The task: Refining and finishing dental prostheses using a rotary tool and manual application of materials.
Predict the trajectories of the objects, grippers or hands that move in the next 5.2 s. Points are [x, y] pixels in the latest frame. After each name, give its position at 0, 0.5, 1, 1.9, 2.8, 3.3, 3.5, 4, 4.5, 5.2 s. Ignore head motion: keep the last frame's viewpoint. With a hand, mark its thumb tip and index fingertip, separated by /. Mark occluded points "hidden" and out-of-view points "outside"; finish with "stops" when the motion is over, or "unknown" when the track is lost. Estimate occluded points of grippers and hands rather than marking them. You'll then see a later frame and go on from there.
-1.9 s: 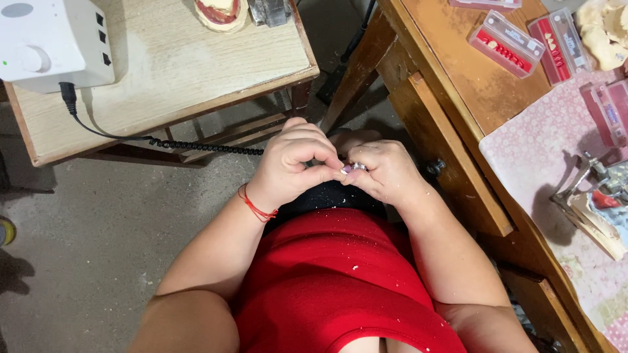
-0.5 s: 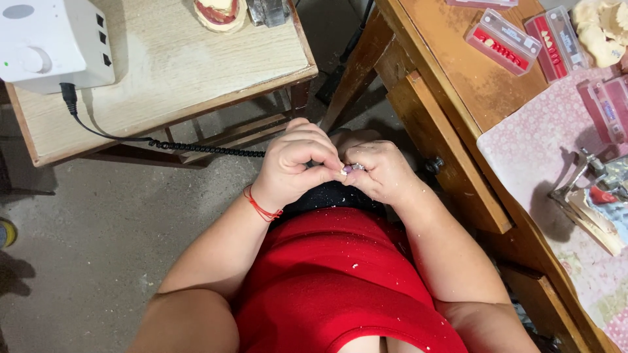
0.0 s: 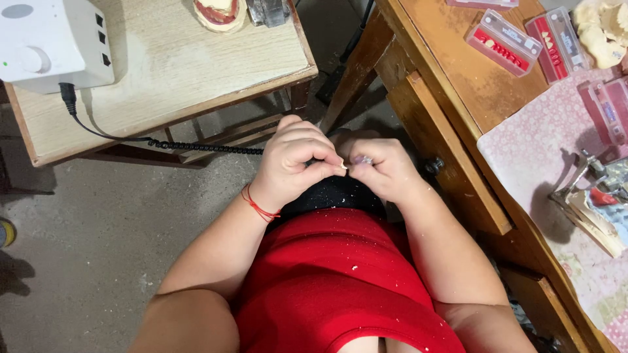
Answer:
rotary handpiece with purple grinding bit: [365, 161] [373, 154] [379, 155] [381, 178] [381, 183] [370, 170] [365, 173] stops
small ivory artificial tooth: [343, 166] [343, 163] [345, 162] [340, 160] [336, 164] [341, 175] [345, 178] stops
left hand: [349, 166]/[338, 165] [345, 161]/[335, 160] [344, 158]/[340, 160] [342, 159]/[330, 152] [344, 162]/[324, 156] [347, 171]/[327, 167] [350, 176]/[329, 173] [349, 177]/[328, 175] [348, 182]/[327, 174] [347, 182]/[330, 170]
right hand: [342, 163]/[353, 170] [345, 163]/[345, 164] [347, 163]/[347, 159] [347, 162]/[341, 160] [345, 167]/[337, 166] [346, 191]/[354, 174] [341, 194]/[356, 178] stops

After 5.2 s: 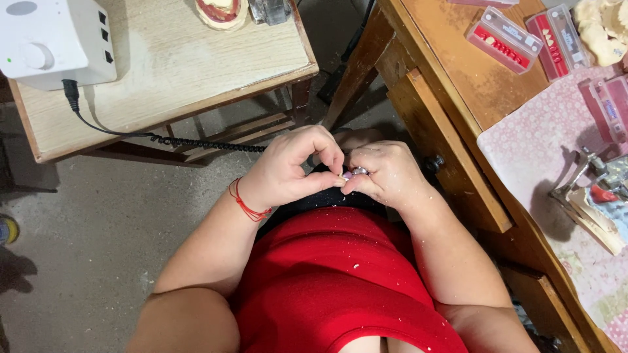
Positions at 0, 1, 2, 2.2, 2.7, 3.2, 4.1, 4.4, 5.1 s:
rotary handpiece with purple grinding bit: [361, 171] [361, 167] [364, 170] [365, 172] [368, 170] [377, 163] [384, 158] [387, 162] [392, 165]
small ivory artificial tooth: [342, 178] [342, 176] [348, 180] [348, 180] [349, 177] [345, 169] [353, 159] [356, 161] [354, 166]
left hand: [346, 178]/[329, 166] [346, 175]/[329, 163] [351, 176]/[325, 174] [350, 175]/[325, 175] [351, 173]/[327, 173] [349, 167]/[325, 166] [352, 163]/[352, 157] [353, 162]/[353, 160] [353, 165]/[352, 165]
right hand: [338, 191]/[359, 173] [340, 188]/[360, 171] [342, 191]/[359, 171] [343, 193]/[358, 171] [346, 191]/[363, 173] [350, 176]/[361, 167] [355, 164]/[353, 162] stops

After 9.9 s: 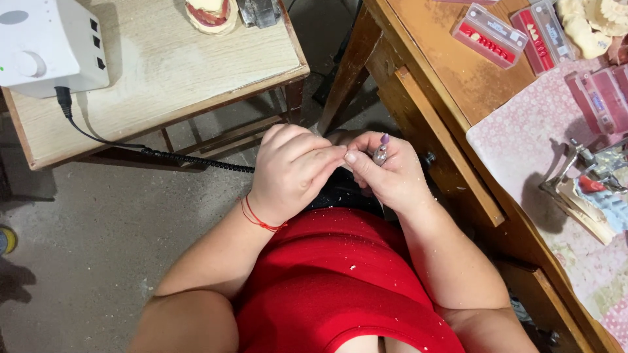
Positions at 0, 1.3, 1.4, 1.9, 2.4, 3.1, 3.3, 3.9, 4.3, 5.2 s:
rotary handpiece with purple grinding bit: [380, 157] [362, 162] [361, 162] [362, 158] [360, 157] [360, 160] [359, 160] [360, 157] [364, 152] [372, 155]
small ivory artificial tooth: [346, 153] [342, 157] [343, 158] [342, 154] [341, 156] [342, 154] [342, 154] [342, 149] [334, 144] [351, 159]
left hand: [340, 157]/[343, 153] [342, 156]/[343, 153] [343, 156]/[342, 153] [341, 151]/[343, 155] [339, 150]/[340, 151] [341, 153]/[343, 150] [342, 153]/[343, 150] [340, 148]/[342, 149] [330, 141]/[330, 141] [344, 157]/[349, 155]
right hand: [348, 155]/[347, 160] [337, 165]/[358, 167] [338, 164]/[359, 165] [338, 162]/[360, 162] [336, 160]/[357, 160] [337, 161]/[348, 164] [336, 160]/[348, 163] [337, 156]/[349, 164] [338, 152]/[347, 149] [353, 156]/[351, 155]

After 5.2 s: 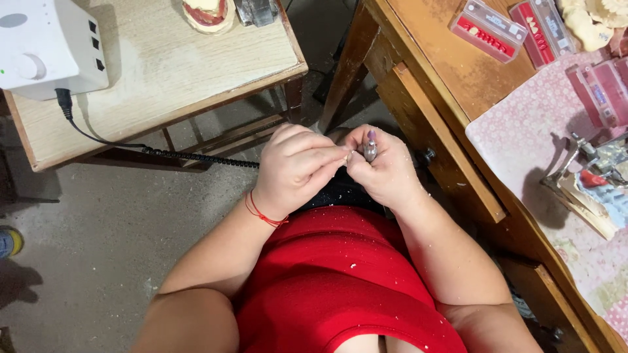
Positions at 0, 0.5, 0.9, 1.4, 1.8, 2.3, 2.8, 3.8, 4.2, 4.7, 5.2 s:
rotary handpiece with purple grinding bit: [370, 152] [385, 151] [380, 159] [378, 170] [374, 175] [362, 167] [359, 169] stops
small ivory artificial tooth: [348, 156] [350, 151] [344, 156] [342, 154] [340, 153] [336, 169] stops
left hand: [341, 154]/[346, 152] [341, 153]/[347, 150] [343, 156]/[343, 149] [337, 151]/[336, 154] [340, 150]/[332, 153] [342, 169]/[334, 169] [343, 170]/[334, 171] [337, 172]/[328, 173] [335, 172]/[328, 173] [336, 175]/[329, 174] [340, 174]/[331, 172]
right hand: [351, 154]/[349, 152] [347, 157]/[348, 156] [346, 157]/[348, 153] [345, 160]/[344, 157] [345, 162]/[342, 158] [335, 177]/[347, 168] [333, 181]/[353, 174] [330, 183]/[348, 175] [330, 182]/[345, 172] [329, 182]/[349, 176] [329, 178]/[352, 179]

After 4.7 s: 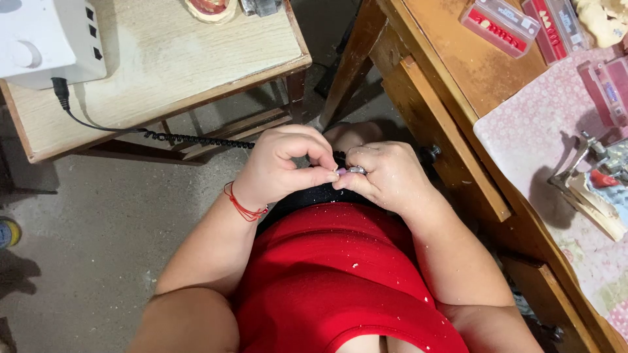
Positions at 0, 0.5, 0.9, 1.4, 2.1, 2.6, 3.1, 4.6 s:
rotary handpiece with purple grinding bit: [357, 170] [358, 168] [359, 168] [365, 164] [376, 157] [387, 159] [383, 168] [364, 168]
small ivory artificial tooth: [336, 173] [337, 170] [339, 170] [336, 165] [342, 163] [351, 156] [344, 153] [344, 172]
left hand: [340, 172]/[333, 171] [343, 171]/[334, 169] [343, 169]/[334, 170] [340, 162]/[332, 165] [339, 159]/[333, 161] [347, 156]/[347, 154] [347, 156]/[339, 150] [349, 170]/[333, 172]
right hand: [332, 179]/[352, 173] [332, 175]/[355, 177] [336, 175]/[357, 175] [338, 170]/[353, 171] [347, 164]/[345, 158] [351, 158]/[355, 150] [347, 156]/[346, 154] [341, 182]/[357, 171]

